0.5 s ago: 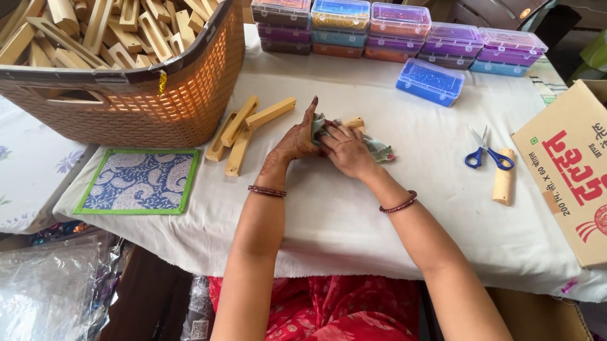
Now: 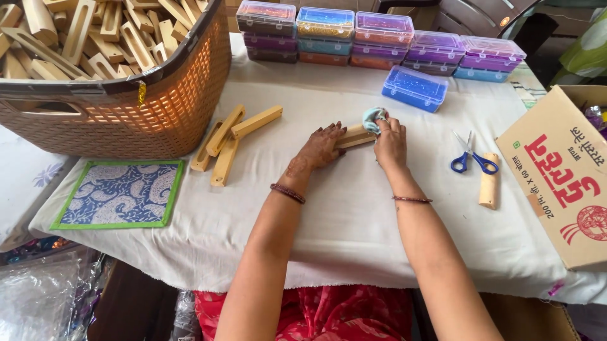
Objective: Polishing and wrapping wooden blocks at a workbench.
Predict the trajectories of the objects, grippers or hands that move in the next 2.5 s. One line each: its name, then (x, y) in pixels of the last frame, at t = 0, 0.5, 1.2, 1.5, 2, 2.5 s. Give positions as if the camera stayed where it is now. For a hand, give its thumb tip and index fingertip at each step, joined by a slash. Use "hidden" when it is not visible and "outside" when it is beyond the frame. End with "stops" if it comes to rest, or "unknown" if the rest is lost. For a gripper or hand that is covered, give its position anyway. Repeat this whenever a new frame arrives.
light blue-green cloth: (376, 120) (353, 126) (343, 139) (370, 124) (324, 121) (385, 116)
slotted wooden block: (350, 134) (341, 141) (348, 135) (346, 134) (347, 114) (357, 130)
left hand: (345, 155)/(345, 127) (342, 153)/(336, 130) (339, 159)/(338, 135) (337, 158)/(337, 145) (328, 124)/(332, 124) (346, 136)/(342, 137)
right hand: (376, 137)/(374, 121) (344, 138)/(349, 122) (337, 152)/(339, 138) (370, 134)/(374, 124) (331, 149)/(321, 129) (382, 121)/(385, 100)

